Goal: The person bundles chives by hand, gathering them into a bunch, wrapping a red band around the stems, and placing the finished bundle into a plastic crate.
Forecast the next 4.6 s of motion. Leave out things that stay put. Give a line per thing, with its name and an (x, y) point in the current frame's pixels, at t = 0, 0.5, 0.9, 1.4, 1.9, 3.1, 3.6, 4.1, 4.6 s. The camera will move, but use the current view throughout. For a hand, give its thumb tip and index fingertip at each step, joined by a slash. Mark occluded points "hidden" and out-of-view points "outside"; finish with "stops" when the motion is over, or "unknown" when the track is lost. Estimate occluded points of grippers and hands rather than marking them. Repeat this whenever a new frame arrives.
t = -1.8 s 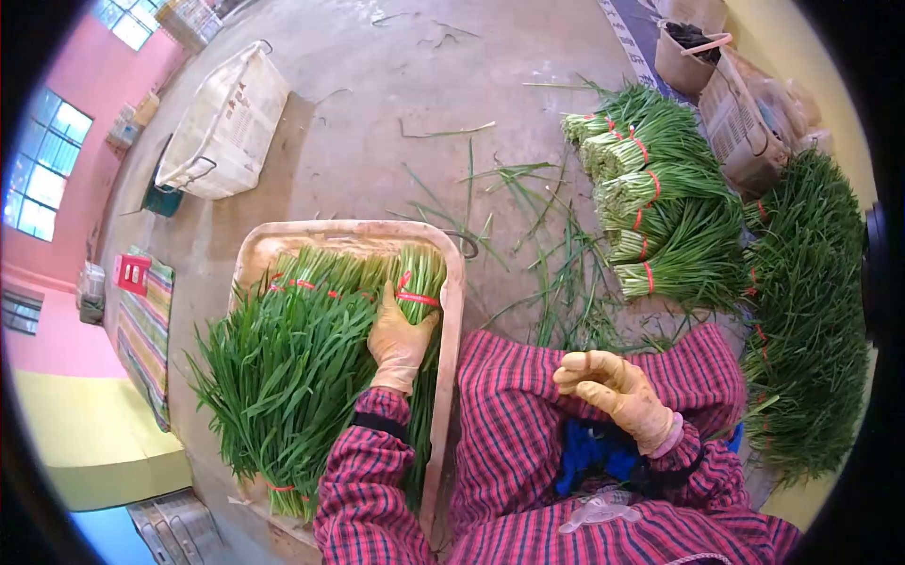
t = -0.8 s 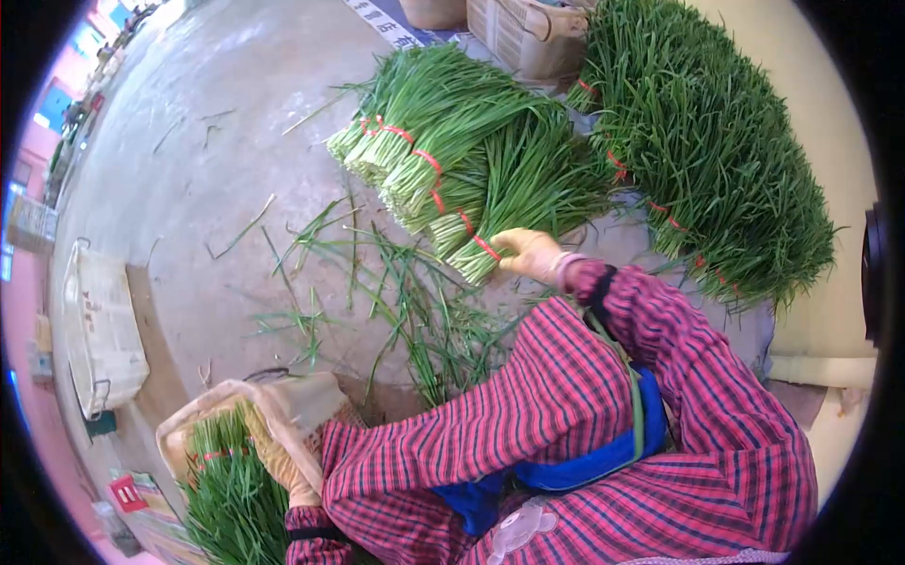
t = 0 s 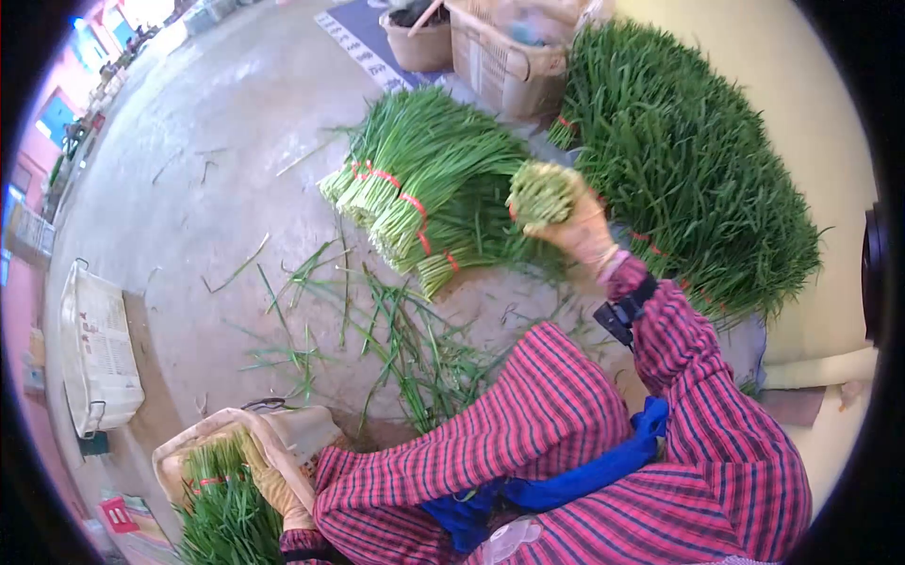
chive bundle with red band: (542, 212) outside (339, 520) (414, 522) (419, 479) (453, 485) (391, 533) (419, 502) (416, 479)
left hand: (274, 448)/(251, 429) (388, 545)/(423, 483) (356, 563)/(360, 512) outside/(358, 532) (377, 554)/(358, 504) outside/(346, 555) outside/(385, 512) (386, 564)/(357, 530) (407, 558)/(388, 531)
right hand: (530, 224)/(529, 180) outside (527, 538)/(506, 462) (492, 548)/(472, 476) (502, 492)/(481, 448) (526, 500)/(482, 484) outside/(452, 493) (510, 495)/(488, 438) (499, 437)/(483, 410)

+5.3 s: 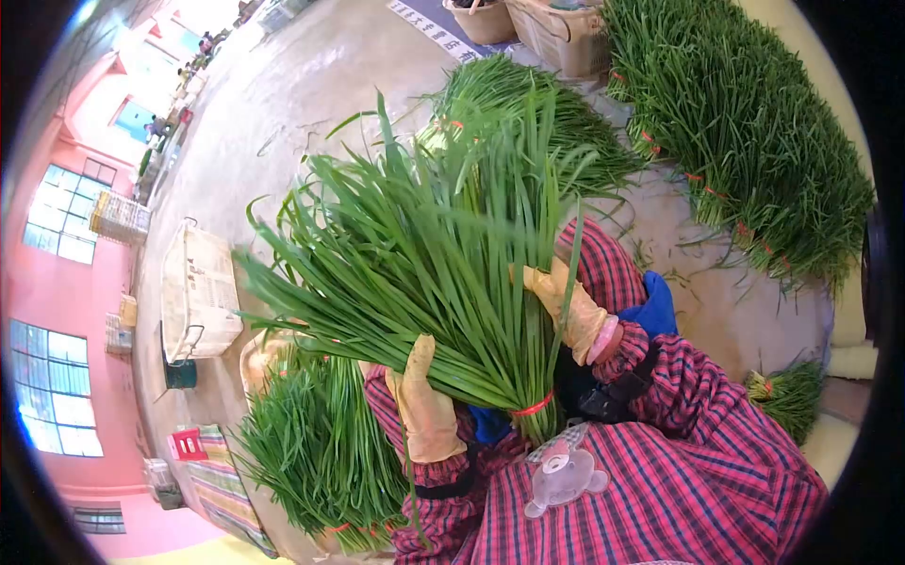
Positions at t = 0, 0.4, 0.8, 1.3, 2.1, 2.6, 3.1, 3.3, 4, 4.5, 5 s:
chive bundle with red band: (445, 282) (440, 289) (439, 293) (442, 290) (435, 294) (449, 302) (418, 289) (434, 296) (377, 284) (411, 276) (477, 269)
left hand: (423, 341)/(417, 323) (436, 358)/(429, 332) (438, 349)/(425, 329) (444, 367)/(443, 331) (421, 355)/(407, 336) (438, 370)/(421, 349) (422, 351)/(436, 336) (427, 374)/(432, 355) (420, 371)/(384, 329) (401, 353)/(369, 319) (492, 388)/(492, 343)
right hand: (516, 272)/(506, 257) (530, 287)/(530, 242) (491, 315)/(490, 277) (478, 300)/(475, 282) (609, 210)/(617, 174) (498, 286)/(507, 243) (462, 338)/(467, 254) (489, 304)/(507, 242) (475, 362)/(451, 337) (476, 272)/(470, 229) (502, 169)/(482, 171)

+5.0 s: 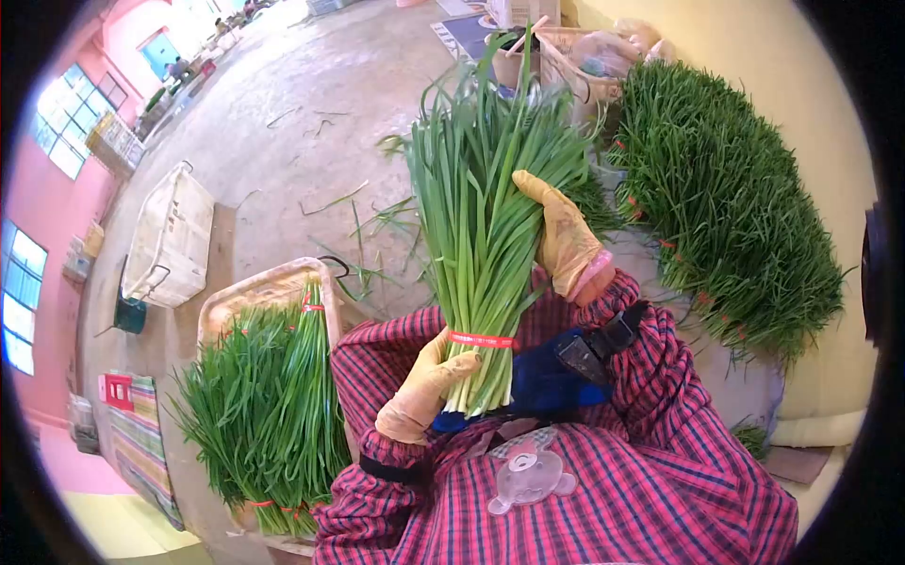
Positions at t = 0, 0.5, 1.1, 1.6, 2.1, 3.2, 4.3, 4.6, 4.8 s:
chive bundle with red band: (481, 247) (425, 263) (416, 206) (175, 267) (220, 402) (285, 353) (287, 344) stops
left hand: (472, 354)/(473, 322) (430, 332)/(447, 323) (473, 268)/(428, 209) (116, 265)/(123, 232) (227, 362)/(201, 342) (297, 329)/(278, 334) (293, 329)/(273, 325) stops
right hand: (521, 173)/(503, 172) (485, 339)/(431, 297) (434, 244)/(404, 178) (411, 353)/(382, 251) (422, 349)/(398, 291) (283, 322)/(264, 313) (477, 187)/(461, 164) (476, 179)/(467, 177) (498, 167)/(493, 147)

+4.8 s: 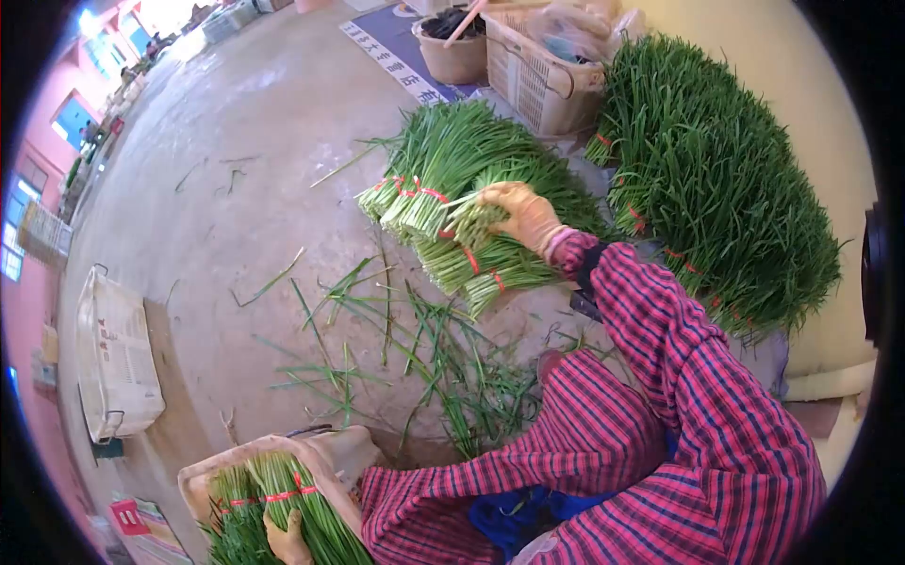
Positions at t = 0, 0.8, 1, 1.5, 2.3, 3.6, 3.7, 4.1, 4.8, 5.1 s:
chive bundle with red band: (304, 533) outside stops
chive bundle with red band: (506, 198) outside outside outside (477, 536) (447, 517) (469, 528) (455, 511) (455, 540) (467, 544)
left hand: (295, 510)/(271, 501) outside/(457, 558) outside outside outside/(453, 564) outside/(409, 553) outside/(406, 546) (439, 561)/(411, 539) (450, 564)/(412, 541) outside/(427, 544)
right hand: (492, 228)/(481, 200) outside outside outside/(494, 536) (528, 528)/(515, 480) (517, 504)/(507, 471) (525, 525)/(503, 483) (516, 505)/(503, 462) (569, 479)/(585, 396) (551, 532)/(534, 534)

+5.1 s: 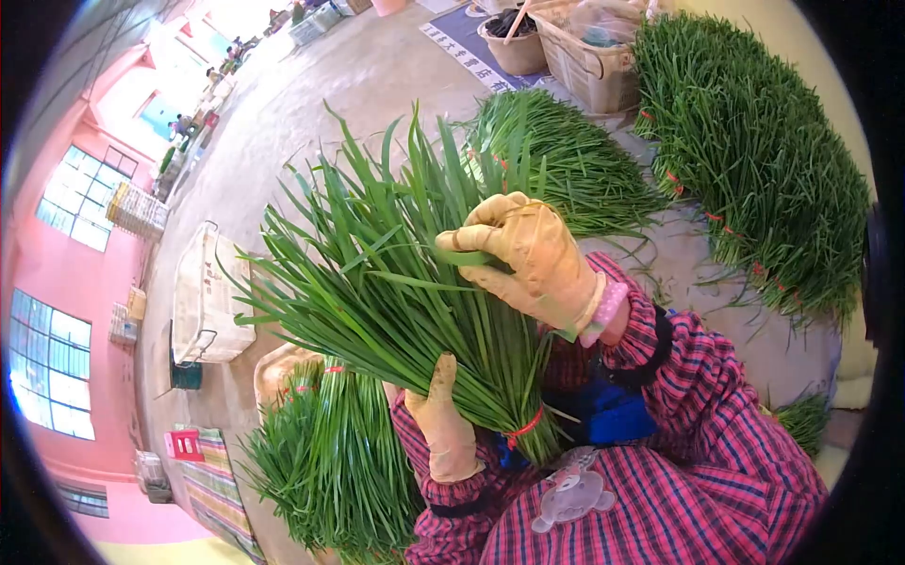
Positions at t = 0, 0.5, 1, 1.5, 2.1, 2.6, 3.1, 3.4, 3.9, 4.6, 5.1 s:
chive bundle with red band: (438, 304) (441, 306) (440, 304) (447, 299) (398, 351) (418, 295) (453, 317) (500, 339) (492, 346) (419, 323) (540, 264)
left hand: (445, 359)/(423, 339) (448, 359)/(432, 340) (448, 360)/(432, 342) (437, 365)/(413, 347) (374, 364)/(390, 333) (457, 377)/(421, 338) (412, 359)/(400, 330) (489, 404)/(439, 368) (523, 372)/(456, 303) (450, 344)/(393, 307) (579, 405)/(598, 372)
right hand: (476, 270)/(453, 241) (474, 262)/(460, 238) (476, 272)/(468, 253) (547, 158)/(541, 143) (463, 423)/(483, 307) (480, 366)/(498, 289) (497, 330)/(488, 311) (501, 295)/(474, 324) (517, 307)/(467, 328) (494, 325)/(478, 384) (679, 308)/(608, 280)

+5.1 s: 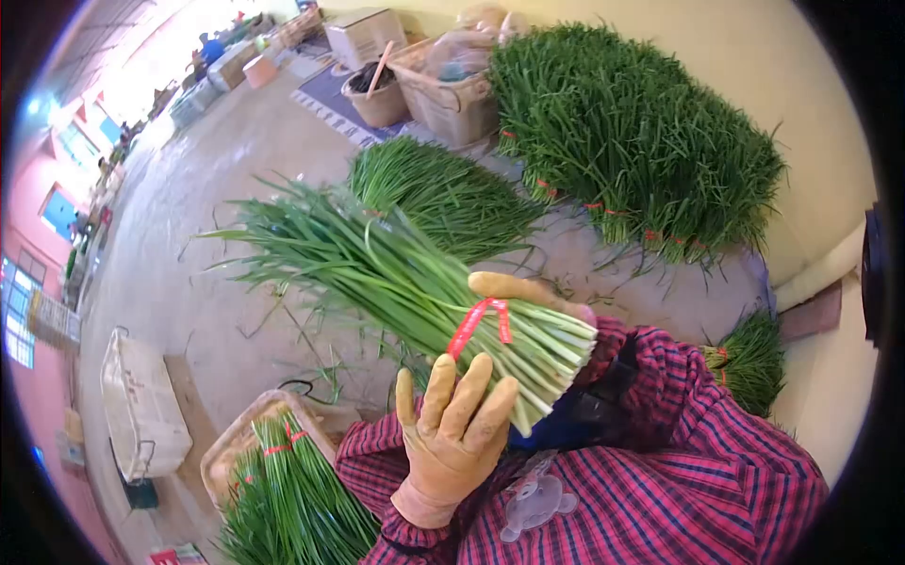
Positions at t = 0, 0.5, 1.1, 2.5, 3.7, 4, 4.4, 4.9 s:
chive bundle with red band: (417, 297) (598, 262) (637, 353) (645, 321) stops
chive bundle with red band: (410, 184) (410, 184) (410, 184) (382, 189) (295, 377) (349, 388) (357, 377) (351, 384)
left hand: (501, 417)/(502, 378) (446, 408)/(429, 371) (498, 366)/(478, 344) (333, 360)/(331, 355) (347, 430)/(335, 405) (345, 463)/(343, 432) (371, 454)/(360, 427) (372, 445)/(367, 427)
right hand: (563, 289)/(483, 289) (621, 311)/(632, 267) (630, 406)/(656, 382) (365, 234)/(342, 220) (376, 425)/(358, 358) (408, 388)/(397, 361) (427, 391)/(408, 367) (414, 391)/(406, 354)

